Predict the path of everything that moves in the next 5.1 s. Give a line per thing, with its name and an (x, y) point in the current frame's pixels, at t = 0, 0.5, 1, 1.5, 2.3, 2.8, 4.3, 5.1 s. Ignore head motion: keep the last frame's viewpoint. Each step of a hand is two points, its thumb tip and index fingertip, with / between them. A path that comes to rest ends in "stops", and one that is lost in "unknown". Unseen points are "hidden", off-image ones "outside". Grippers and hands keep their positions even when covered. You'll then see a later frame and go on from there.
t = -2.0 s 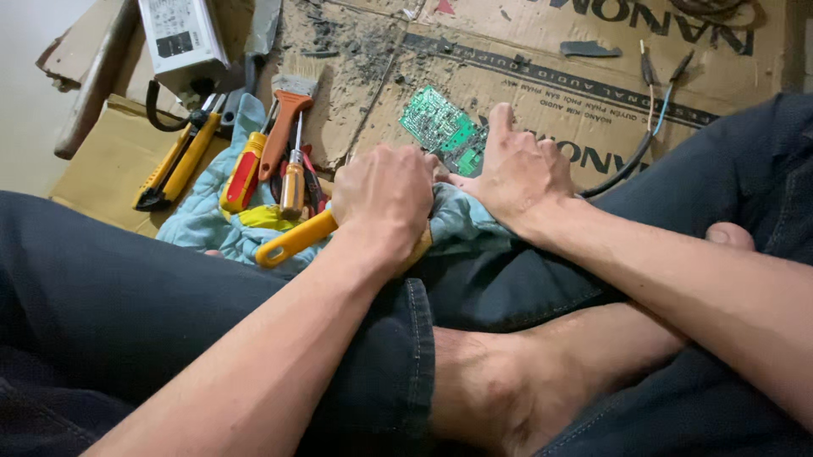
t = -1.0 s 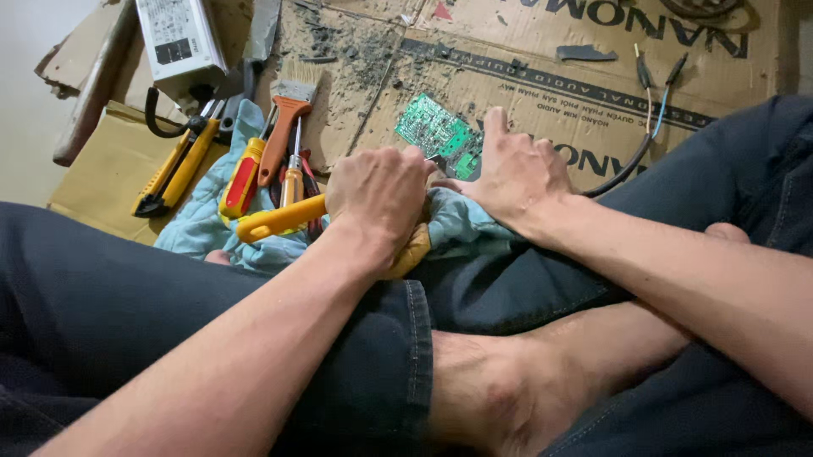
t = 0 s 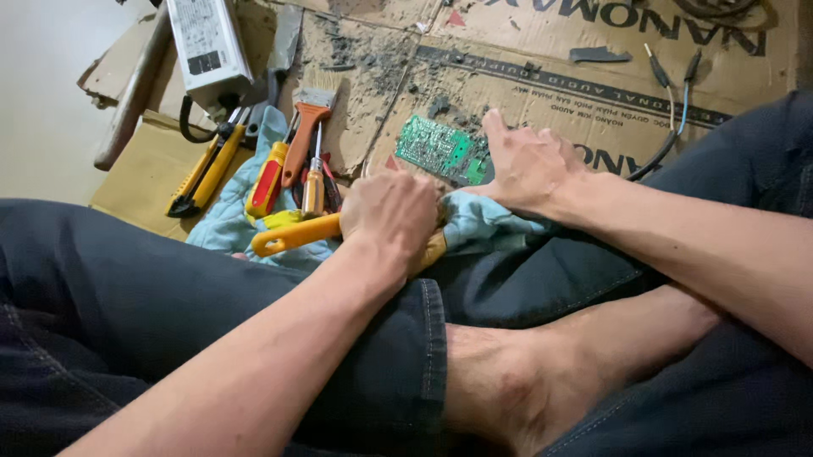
yellow-handled knife: (325, 227) (319, 236) (310, 237) (317, 249) (323, 219) (326, 201) (307, 217) (310, 223)
green circuit board with gray potting and black cable: (455, 155) (455, 155) (452, 153) (450, 150) (462, 146) (463, 146) (459, 172) (443, 144)
left hand: (420, 199)/(411, 208) (427, 178)/(404, 196) (435, 173)/(411, 189) (438, 172)/(421, 192) (449, 163)/(438, 190) (440, 176)/(422, 187) (405, 195)/(415, 191) (420, 163)/(402, 178)
right hand: (454, 195)/(493, 128) (450, 196)/(493, 135) (500, 166)/(498, 131) (506, 167)/(497, 132) (468, 185)/(501, 136) (462, 188)/(506, 129) (476, 198)/(474, 149) (442, 177)/(490, 152)

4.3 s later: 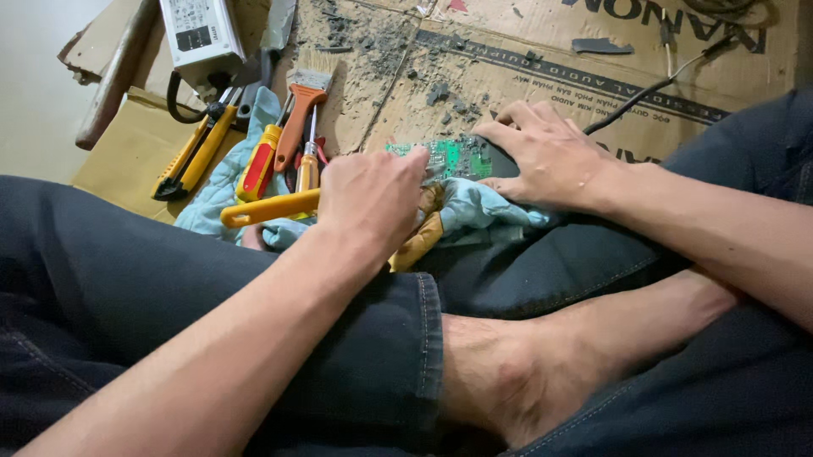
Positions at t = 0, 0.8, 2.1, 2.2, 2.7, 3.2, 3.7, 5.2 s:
yellow-handled knife: (304, 201) (307, 207) (297, 154) (292, 154) (288, 203) (292, 177) (287, 188) (292, 188)
green circuit board with gray potting and black cable: (460, 159) (444, 129) (443, 145) stops
left hand: (405, 180)/(414, 176) (421, 147)/(402, 163) (393, 159)/(398, 164) (393, 161)/(391, 165) (415, 161)/(401, 182) (405, 162)/(391, 181) (405, 175)/(393, 185) (396, 177)/(396, 182)
right hand: (477, 186)/(476, 136) (442, 162)/(491, 139) (463, 183)/(486, 138) (464, 186)/(486, 138) (457, 181)/(483, 136) (477, 163)/(473, 138) (467, 175)/(478, 139) (487, 151)/(479, 148)

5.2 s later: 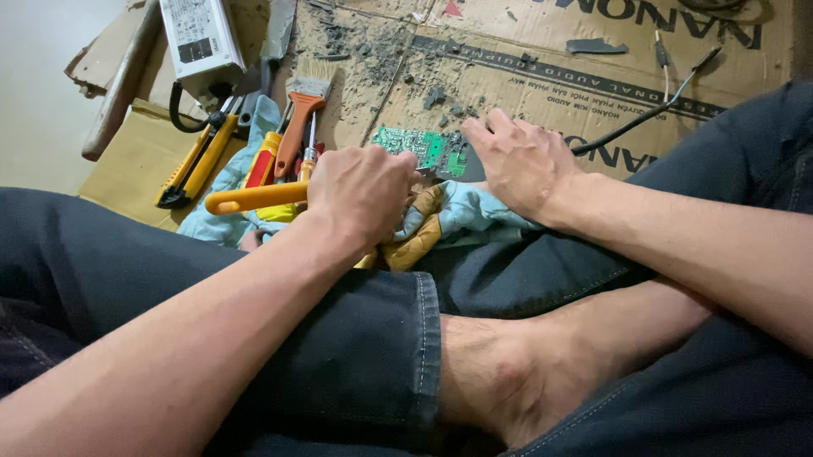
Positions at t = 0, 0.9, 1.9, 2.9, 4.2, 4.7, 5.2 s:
yellow-handled knife: (292, 193) (292, 183) (289, 196) (291, 219) (232, 243) (236, 245) (252, 215)
left hand: (394, 180)/(394, 185) (395, 185)/(395, 190) (400, 169)/(391, 187) (410, 171)/(392, 188) (416, 168)/(397, 194) (413, 172)/(399, 193) (402, 166)/(377, 178)
right hand: (483, 152)/(475, 149) (459, 184)/(472, 144) (462, 177)/(476, 150) (476, 143)/(473, 147) (459, 173)/(471, 131) (458, 160)/(468, 133) (463, 155)/(468, 128)

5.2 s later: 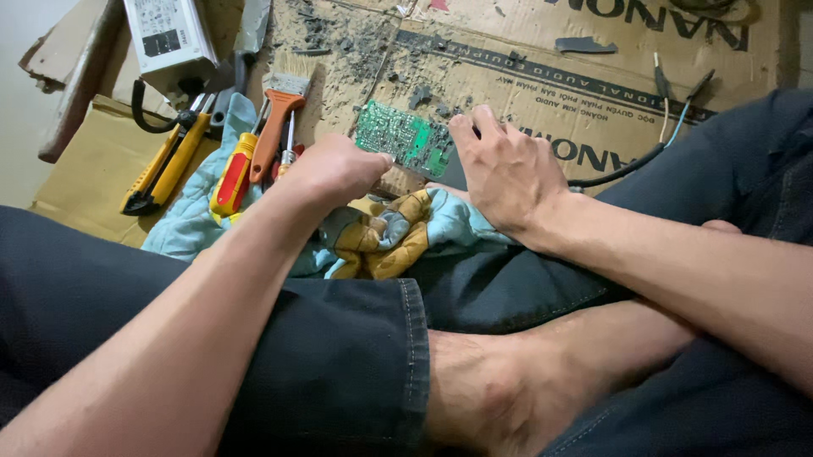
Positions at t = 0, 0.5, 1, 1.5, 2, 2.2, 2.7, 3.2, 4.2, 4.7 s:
yellow-handled knife: (229, 223) (252, 235) (265, 236) (292, 219) (288, 219) (278, 206) (278, 204) (281, 189) (287, 207) (281, 209)
left hand: (389, 170)/(363, 182) (408, 165)/(372, 180) (402, 156)/(385, 184) (412, 162)/(390, 181) (401, 163)/(381, 180) (395, 174)/(376, 186) (393, 173)/(374, 186) (376, 175)/(378, 180) (407, 167)/(391, 181) (403, 166)/(386, 180)
right hand: (452, 160)/(458, 133) (434, 180)/(461, 136) (433, 182)/(469, 139) (435, 190)/(468, 140) (434, 188)/(470, 141) (436, 176)/(468, 138) (458, 162)/(462, 140) (471, 150)/(463, 135) (465, 159)/(462, 148) (474, 159)/(463, 150)

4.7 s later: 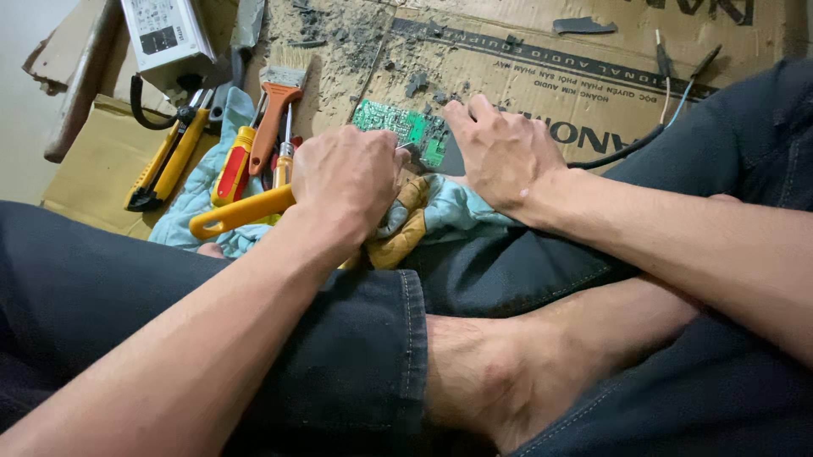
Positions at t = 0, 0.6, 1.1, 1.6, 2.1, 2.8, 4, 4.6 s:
yellow-handled knife: (278, 199) (261, 163) (268, 201) (266, 186) (268, 188) (271, 205) (288, 192) (277, 173)
left hand: (398, 153)/(382, 168) (366, 161)/(360, 171) (379, 178)/(373, 186) (374, 173)/(376, 175) (376, 168)/(374, 176) (387, 165)/(375, 182) (380, 168)/(380, 174) (377, 168)/(373, 173)

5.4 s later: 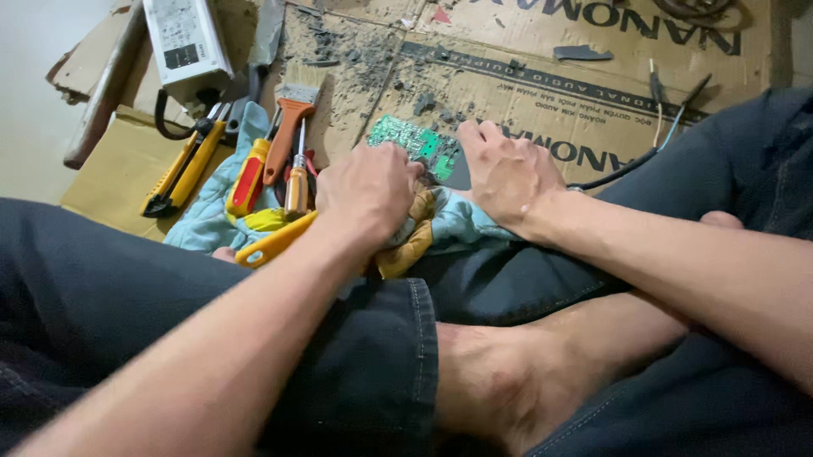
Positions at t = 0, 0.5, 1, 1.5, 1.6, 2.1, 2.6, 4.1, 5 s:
yellow-handled knife: (300, 227) (282, 227) (281, 238) (403, 144) (404, 143) (411, 146) (287, 223) (276, 219) (293, 216)
left hand: (414, 169)/(400, 188) (401, 160)/(387, 179) (416, 153)/(399, 164) (416, 160)/(408, 157) (415, 157)/(404, 154) (417, 139)/(407, 169) (412, 167)/(388, 193) (407, 178)/(383, 197) (399, 188)/(389, 196)
right hand: (474, 165)/(471, 151) (458, 178)/(472, 151) (471, 171)/(469, 150) (464, 174)/(467, 150) (462, 176)/(467, 150) (473, 176)/(468, 152) (449, 182)/(464, 152) (467, 146)/(456, 153) (476, 160)/(463, 158)

